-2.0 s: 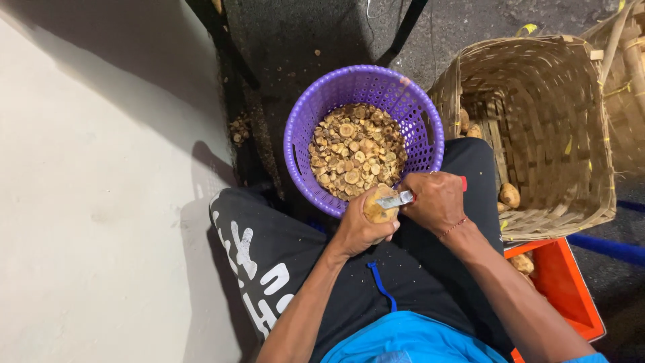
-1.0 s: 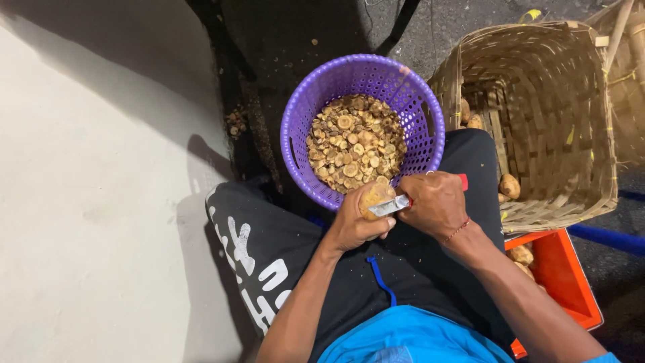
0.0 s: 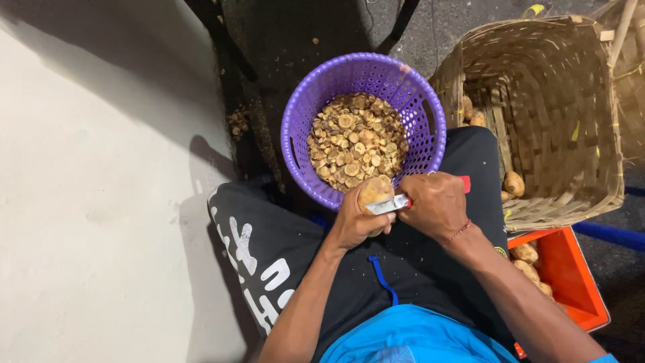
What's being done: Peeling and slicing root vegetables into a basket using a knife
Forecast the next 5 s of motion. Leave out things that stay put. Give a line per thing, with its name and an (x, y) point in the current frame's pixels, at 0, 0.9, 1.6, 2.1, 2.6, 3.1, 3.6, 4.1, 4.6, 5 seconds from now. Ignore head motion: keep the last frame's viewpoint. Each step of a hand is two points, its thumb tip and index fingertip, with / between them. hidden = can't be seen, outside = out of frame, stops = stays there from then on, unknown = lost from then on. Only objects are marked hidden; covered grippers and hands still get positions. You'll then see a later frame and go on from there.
red-handled utility knife: (413, 199) (445, 176) (418, 196) (420, 180) (420, 179) (437, 171) (420, 196) (418, 198) (418, 191) (417, 189)
left hand: (395, 218)/(392, 199) (401, 215)/(389, 187) (403, 211)/(388, 191) (398, 212)/(387, 188) (395, 216)/(386, 193) (401, 227)/(394, 202) (403, 214)/(386, 183) (404, 215)/(388, 187) (400, 219)/(384, 191) (401, 213)/(379, 188)
right hand: (404, 195)/(412, 199) (435, 175)/(447, 178) (409, 192)/(420, 196) (413, 182)/(419, 183) (412, 182)/(418, 182) (426, 177)/(436, 176) (412, 196)/(420, 197) (407, 199)/(419, 199) (407, 192)/(417, 194) (405, 191)/(414, 191)

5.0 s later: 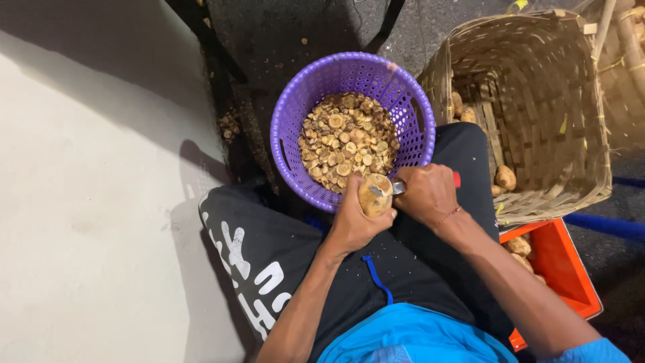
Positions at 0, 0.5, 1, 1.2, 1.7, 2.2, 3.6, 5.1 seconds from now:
stubby tan sweet potato: (375, 196) (375, 196) (377, 200) (374, 198) (376, 191) (376, 193) (380, 196) (364, 185)
left hand: (394, 211)/(371, 187) (393, 215)/(372, 188) (394, 221)/(377, 191) (395, 215)/(380, 185) (396, 210)/(380, 189) (391, 209)/(372, 184) (394, 215)/(382, 192) (387, 205)/(364, 175)
right hand: (398, 189)/(407, 188) (398, 187)/(407, 188) (398, 186)/(410, 190) (401, 194)/(412, 201) (402, 196)/(417, 196) (403, 195)/(412, 195) (403, 184)/(411, 186) (398, 198)/(407, 199)

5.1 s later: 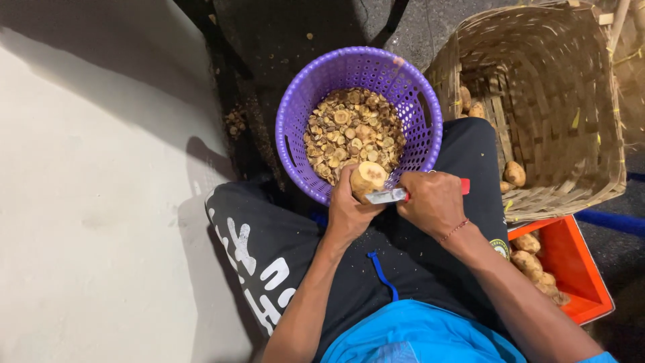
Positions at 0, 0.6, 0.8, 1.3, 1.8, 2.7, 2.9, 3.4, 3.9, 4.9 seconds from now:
red-handled utility knife: (412, 194) (411, 187) (407, 187) (409, 186) (410, 186) (435, 157) (438, 156) (412, 194) (412, 199) (412, 185)
stubby tan sweet potato: (368, 182) (373, 186) (370, 185) (375, 191) (375, 189) (376, 204) (372, 192) (377, 189) (379, 194) (381, 193)
left hand: (391, 201)/(369, 171) (389, 207)/(372, 185) (384, 204)/(364, 178) (390, 206)/(371, 180) (390, 201)/(369, 176) (394, 225)/(380, 188) (392, 215)/(380, 183) (393, 214)/(379, 189) stops
right hand: (403, 194)/(412, 195) (400, 186)/(408, 188) (399, 188)/(405, 189) (402, 187)/(405, 184) (397, 183)/(404, 184) (418, 165)/(427, 164) (430, 162)/(437, 167) (403, 195)/(413, 197) (399, 199)/(414, 202) (403, 185)/(412, 187)

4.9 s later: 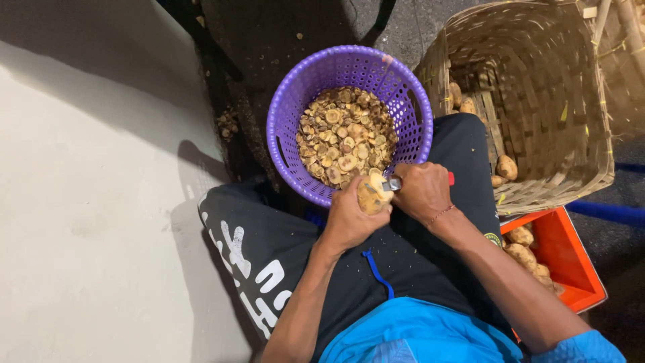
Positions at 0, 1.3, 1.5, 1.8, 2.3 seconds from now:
red-handled utility knife: (405, 184) (410, 167) (404, 181) (409, 180) (422, 183)
stubby tan sweet potato: (374, 193) (351, 177) (353, 178) (360, 178) (384, 180)
left hand: (389, 213)/(376, 187) (347, 179)/(357, 164) (354, 177)/(358, 157) (356, 176)/(356, 154) (376, 192)/(373, 159)
right hand: (396, 184)/(405, 185) (382, 170)/(380, 175) (387, 180)/(398, 192) (386, 178)/(388, 179) (387, 188)/(392, 167)

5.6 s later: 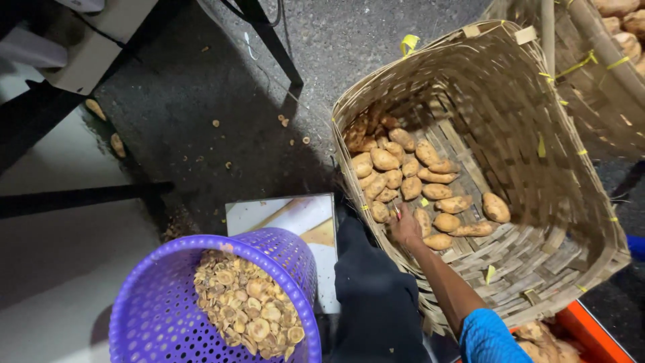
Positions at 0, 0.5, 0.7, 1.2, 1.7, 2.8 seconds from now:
red-handled utility knife: (398, 215) (458, 239) (485, 280) outside outside outside
oblong pale sweet potato: (421, 221) (435, 216) (453, 237) outside outside outside
right hand: (390, 218)/(394, 209) (441, 229)/(442, 215) (465, 260)/(480, 229) outside outside outside

